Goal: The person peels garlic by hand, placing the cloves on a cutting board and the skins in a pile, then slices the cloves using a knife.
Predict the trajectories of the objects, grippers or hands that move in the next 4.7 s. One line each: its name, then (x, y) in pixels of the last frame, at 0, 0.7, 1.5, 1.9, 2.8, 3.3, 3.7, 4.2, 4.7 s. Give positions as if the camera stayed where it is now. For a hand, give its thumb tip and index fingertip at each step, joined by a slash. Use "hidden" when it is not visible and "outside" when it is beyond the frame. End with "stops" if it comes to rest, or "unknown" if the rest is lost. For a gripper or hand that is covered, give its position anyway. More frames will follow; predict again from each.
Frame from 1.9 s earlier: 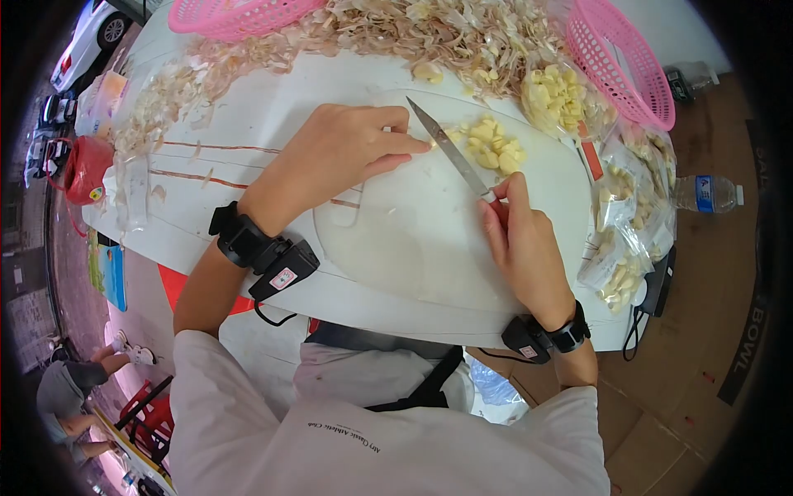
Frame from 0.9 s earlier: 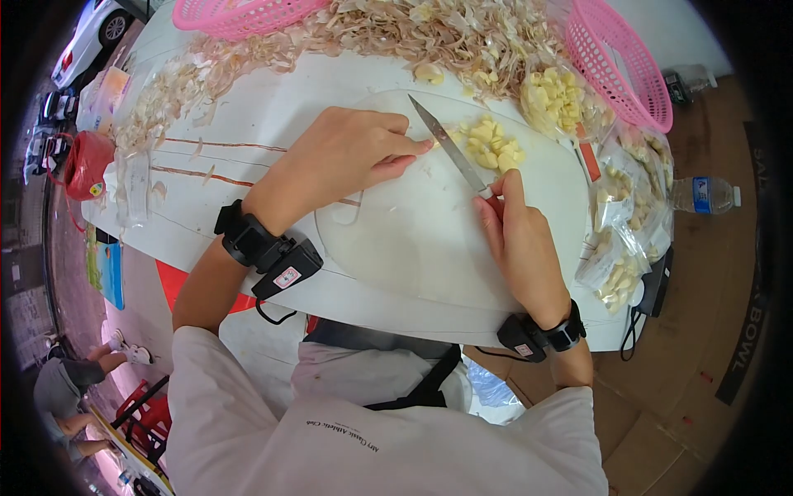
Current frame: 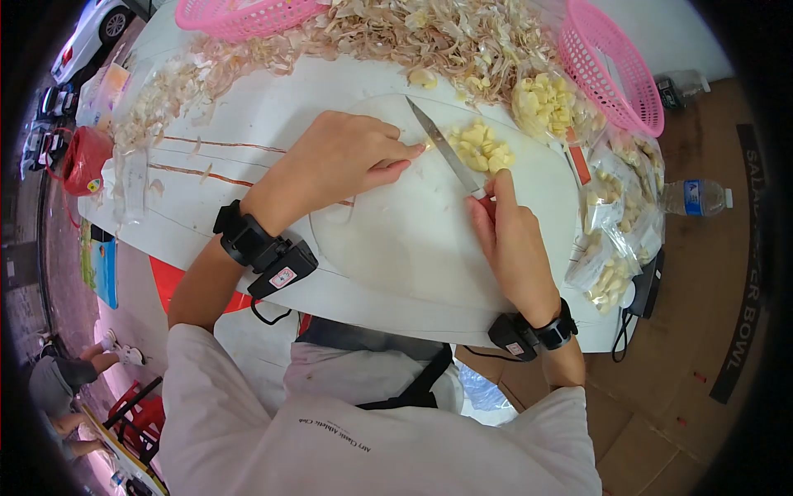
paring knife with red handle: (465, 172) (457, 178) (459, 175) (458, 177) (449, 175) (460, 171) (460, 171) (464, 171) (470, 167)
peeled garlic clove: (428, 145) (425, 147) (427, 146) (427, 148) (426, 150) (427, 145) (427, 143) (408, 148) (410, 150)
left hand: (396, 162)/(421, 149) (399, 166)/(419, 153) (397, 166)/(418, 151) (398, 167)/(418, 152) (400, 174)/(416, 157) (398, 169)/(418, 151) (399, 160)/(418, 144) (397, 152)/(394, 141) (393, 153)/(393, 142)
right hand: (470, 202)/(488, 196) (464, 205)/(483, 198) (468, 203)/(487, 197) (466, 205)/(486, 199) (452, 198)/(475, 199) (462, 195)/(483, 198) (461, 197)/(484, 199) (463, 198)/(486, 198) (471, 198)/(494, 199)

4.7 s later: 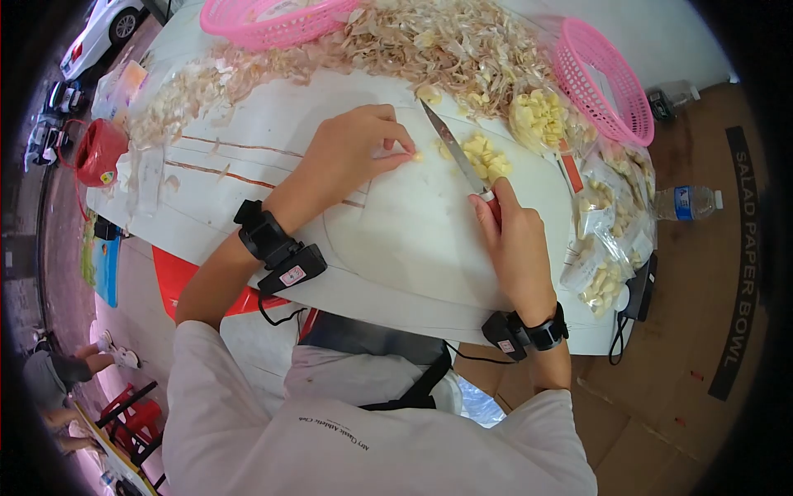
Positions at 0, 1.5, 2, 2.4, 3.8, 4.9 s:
paring knife with red handle: (471, 174) (456, 185) (453, 181) (451, 181) (497, 197) (533, 201)
left hand: (402, 160)/(401, 150) (390, 157)/(410, 151) (391, 159)/(418, 154) (391, 162)/(416, 158) (392, 136)/(421, 121) (398, 87)/(404, 71)
right hand: (472, 201)/(492, 203) (458, 203)/(477, 203) (454, 199)/(472, 203) (450, 201)/(470, 205) (504, 228)/(514, 240) (535, 226)/(530, 225)

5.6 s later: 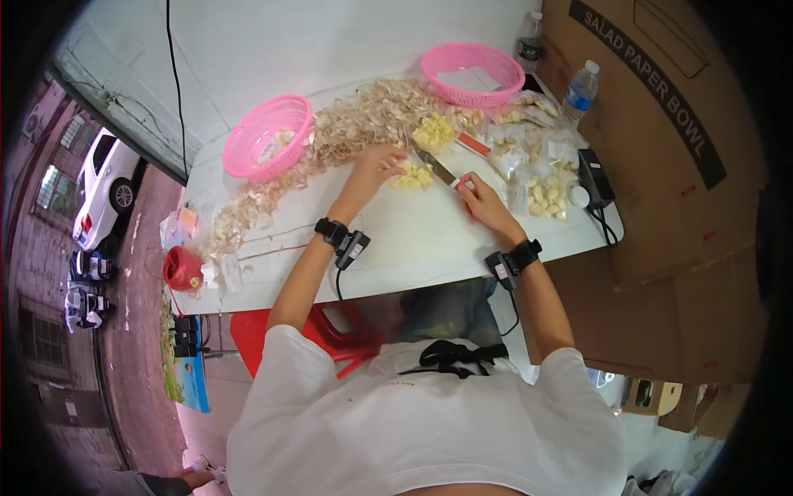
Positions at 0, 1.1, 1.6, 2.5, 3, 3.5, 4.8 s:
paring knife with red handle: (445, 175) (442, 177) (400, 231) (443, 190) (460, 202) (458, 201) (405, 206)
peeled garlic clove: hidden (388, 200) (339, 162) (362, 180) (379, 194) (377, 194) (358, 173)
left hand: (400, 168)/(398, 152) (389, 201)/(388, 192) (339, 165)/(332, 157) (366, 183)/(358, 163) (383, 199)/(382, 180) (382, 201)/(382, 179) (360, 175)/(354, 163)
right hand: (459, 189)/(460, 189) (458, 192)/(458, 191) (420, 238)/(424, 229) (458, 204)/(465, 199) (478, 214)/(483, 209) (477, 214)/(480, 209) (413, 220)/(422, 214)

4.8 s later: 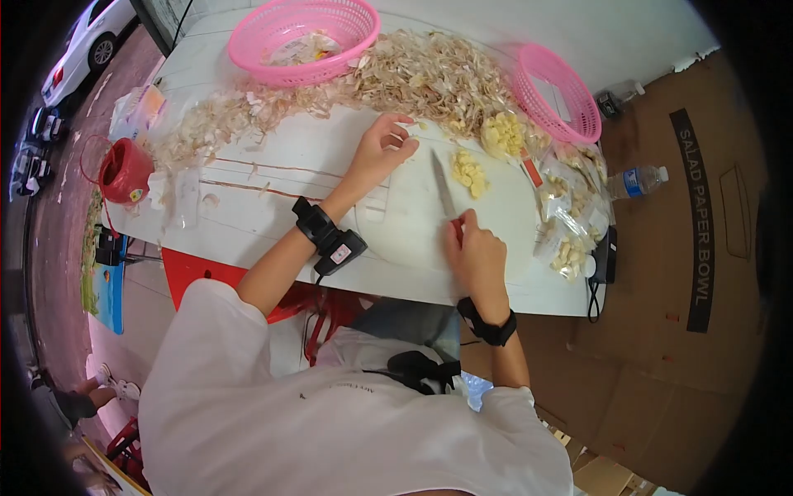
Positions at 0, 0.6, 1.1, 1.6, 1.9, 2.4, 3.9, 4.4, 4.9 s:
paring knife with red handle: (449, 205) (500, 174) (506, 175) (492, 172) (496, 165) (482, 196) (464, 207) (457, 190) (456, 192)
peeled garlic clove: (413, 139) (416, 142) (417, 141) (419, 148) (419, 150) (419, 149) (433, 173) stops
left hand: (415, 143)/(411, 123) (422, 150)/(412, 119) (422, 149)/(412, 117) (424, 155)/(416, 120) (424, 160)/(420, 124) (424, 157)/(418, 144) (429, 179)/(430, 170) stops
right hand: (451, 226)/(464, 224) (514, 192)/(519, 188) (524, 194)/(525, 187) (518, 190)/(515, 182) (517, 184)/(517, 177) (498, 219)/(502, 214) (471, 231)/(480, 221) (465, 213)/(474, 205) (462, 213)/(472, 212)

